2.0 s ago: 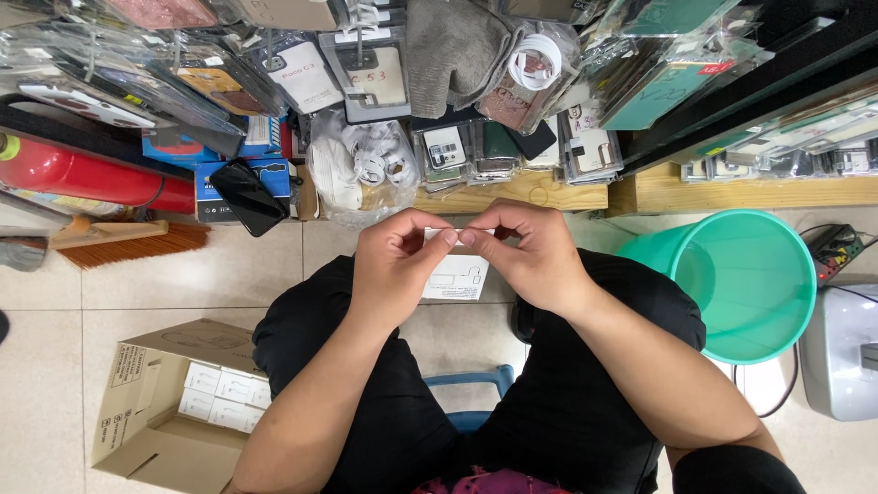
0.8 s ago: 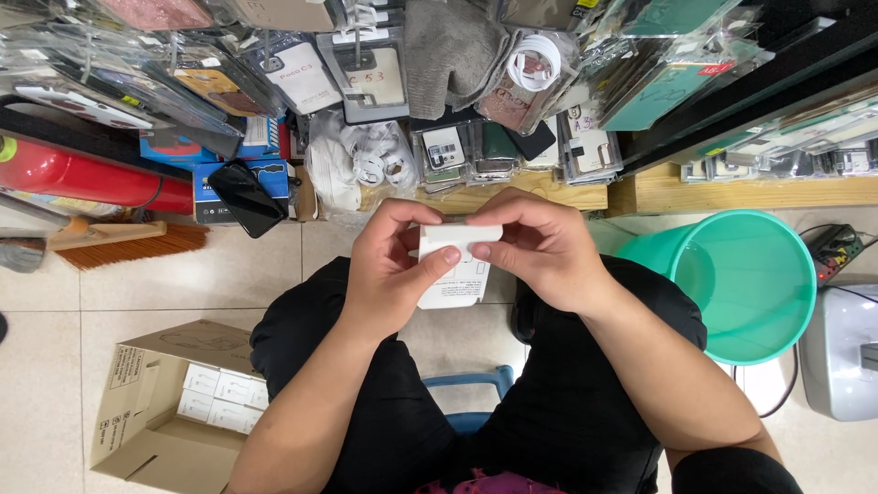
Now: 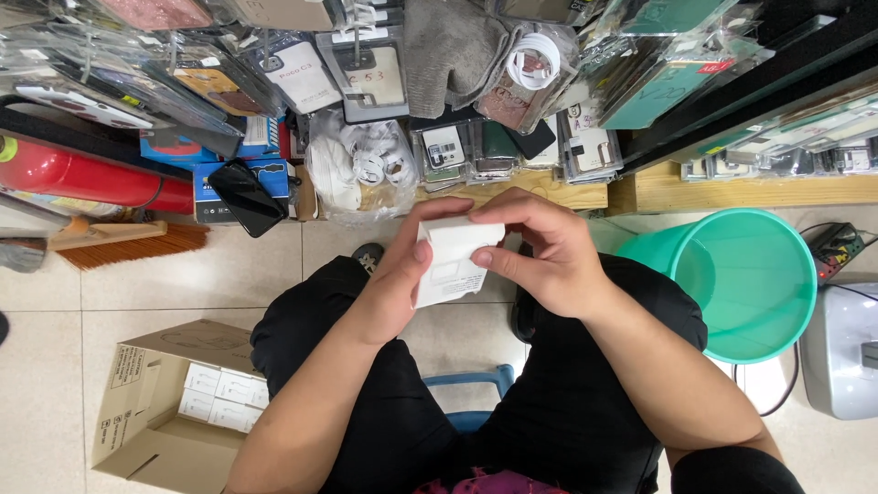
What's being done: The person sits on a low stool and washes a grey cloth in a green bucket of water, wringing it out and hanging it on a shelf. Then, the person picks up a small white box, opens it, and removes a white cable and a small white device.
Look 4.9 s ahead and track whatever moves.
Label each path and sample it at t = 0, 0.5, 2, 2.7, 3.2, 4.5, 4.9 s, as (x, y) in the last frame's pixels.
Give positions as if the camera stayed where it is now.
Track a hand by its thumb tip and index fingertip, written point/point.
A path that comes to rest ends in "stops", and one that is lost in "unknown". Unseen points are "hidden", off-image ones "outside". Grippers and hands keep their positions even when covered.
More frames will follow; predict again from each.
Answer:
small white cable box: (454, 261) (443, 277) (481, 299) (478, 272) (471, 292) (462, 281) (462, 284)
left hand: (423, 245)/(464, 202) (447, 283)/(459, 208) (519, 318)/(495, 263) (482, 340)/(461, 221) (459, 330)/(463, 245) (455, 263)/(451, 234) (454, 259)/(452, 241)
right hand: (476, 256)/(475, 216) (455, 289)/(456, 247) (485, 263)/(493, 194) (506, 256)/(490, 221) (490, 263)/(489, 248) (472, 269)/(480, 229) (471, 268)/(481, 237)

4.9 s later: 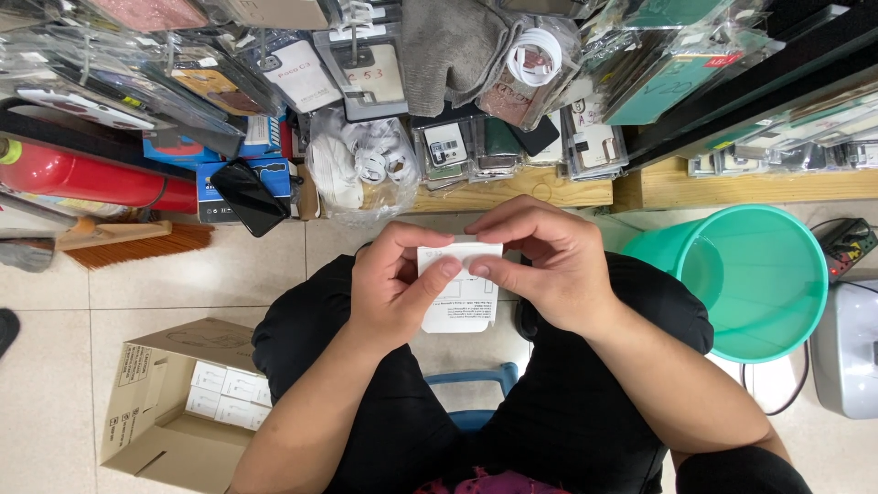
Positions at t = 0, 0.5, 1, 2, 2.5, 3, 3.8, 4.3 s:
small white cable box: (460, 287) (450, 273) (448, 272) (465, 246) (485, 285) (483, 235) (476, 265) (457, 251)
left hand: (452, 261)/(449, 243) (443, 256)/(430, 223) (437, 257)/(420, 243) (482, 286)/(453, 207) (493, 336)/(480, 250) (481, 276)/(483, 227) (468, 273)/(478, 246) (452, 260)/(428, 211)
right hand: (469, 270)/(479, 238) (463, 282)/(479, 215) (470, 261)/(477, 237) (475, 275)/(483, 239) (501, 316)/(489, 261) (497, 245)/(500, 180) (488, 250)/(478, 211) (515, 211)/(484, 192)

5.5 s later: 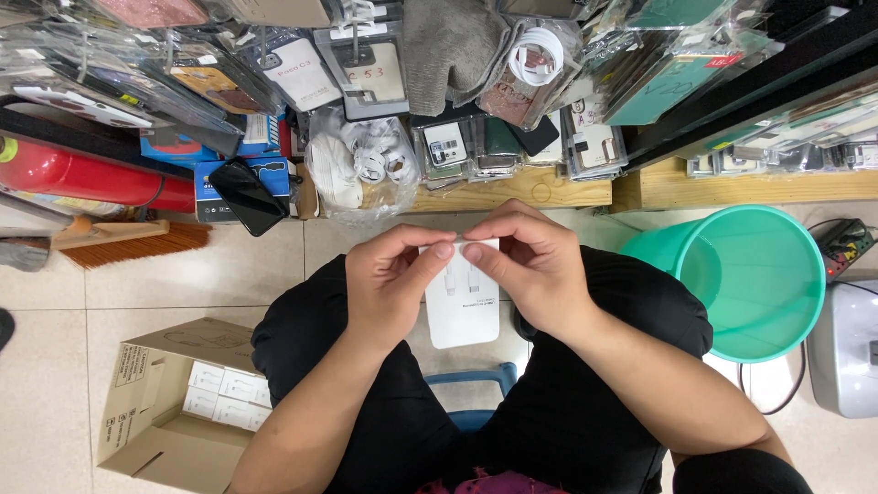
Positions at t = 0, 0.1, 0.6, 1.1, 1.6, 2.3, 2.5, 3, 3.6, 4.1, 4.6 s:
small white cable box: (461, 292) (465, 291) (416, 208) (442, 194) (453, 249) (411, 220) (410, 218) (425, 278) (465, 296) (448, 310) (440, 331)
coiled white cable: (536, 56) (536, 56) (536, 56) (536, 56) (536, 56) (536, 55) (544, 56) (502, 201) (507, 206) (501, 212) (500, 237)
left hand: (448, 241)/(453, 235) (442, 238)/(451, 234) (355, 193)/(359, 174) (451, 235)/(435, 182) (471, 293)/(465, 205) (451, 252)/(388, 178) (450, 250)/(392, 175) (437, 328)/(450, 219) (480, 355)/(490, 248) (462, 379)/(480, 255) (442, 398)/(476, 282)
right hand: (466, 246)/(465, 238) (473, 240)/(468, 236) (462, 260)/(455, 220) (489, 222)/(481, 219) (493, 258)/(485, 284) (537, 75)/(547, 66) (550, 67)/(549, 67) (520, 216)/(515, 201) (501, 228)/(507, 216) (506, 250)/(501, 247) (512, 285)/(498, 281)

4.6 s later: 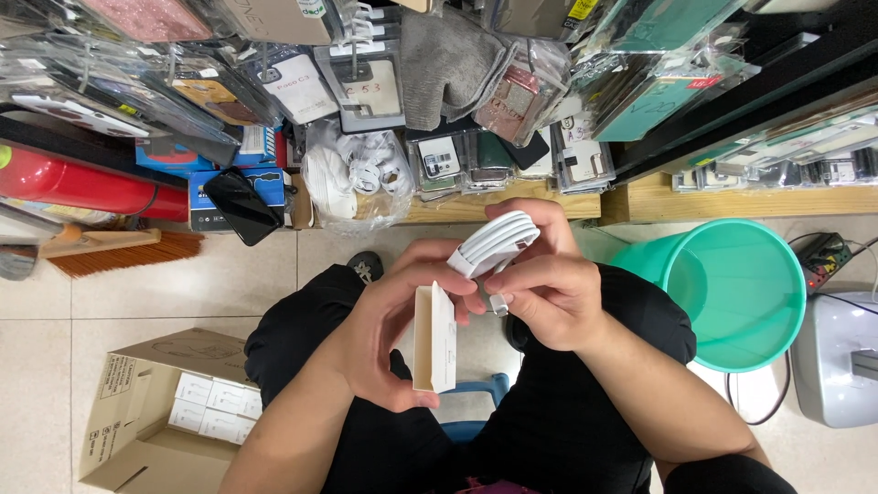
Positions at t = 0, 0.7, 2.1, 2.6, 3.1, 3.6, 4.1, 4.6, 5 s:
small white cable box: (435, 338) (451, 328) (499, 329) (509, 321) (507, 317) (495, 321) (463, 281) (443, 256) (446, 264)
coiled white cable: (494, 246) (504, 235) (526, 244) (539, 276) (536, 267) (531, 249) (511, 193) (489, 216) (474, 227)
left hand: (437, 403)/(470, 290) (459, 383)/(489, 276) (494, 341)/(513, 278) (485, 315)/(512, 284) (486, 314)/(504, 276) (500, 336)/(509, 272) (488, 315)/(464, 218) (472, 279)/(429, 213) (474, 284)/(426, 226)
right hand: (504, 293)/(491, 289) (501, 256)/(497, 251) (516, 233)/(543, 183) (521, 261)/(575, 202) (514, 259)/(556, 214) (522, 249)/(547, 197) (540, 210)/(536, 175) (517, 230)/(526, 192) (494, 232)/(499, 203)

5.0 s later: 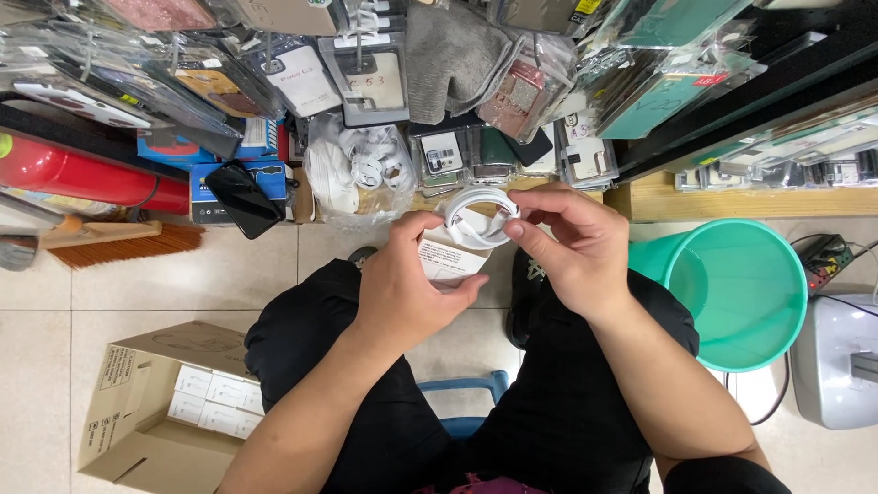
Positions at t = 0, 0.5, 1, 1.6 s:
small white cable box: (450, 257) (458, 261) (463, 268) (464, 259)
coiled white cable: (481, 218) (482, 229) (476, 245) hidden
left hand: (478, 278)/(431, 219) (484, 290)/(439, 217) (484, 302)/(449, 219) (484, 295)/(456, 219)
right hand: (500, 225)/(506, 196) (505, 245)/(499, 201) (496, 269)/(483, 218) (483, 277)/(472, 275)

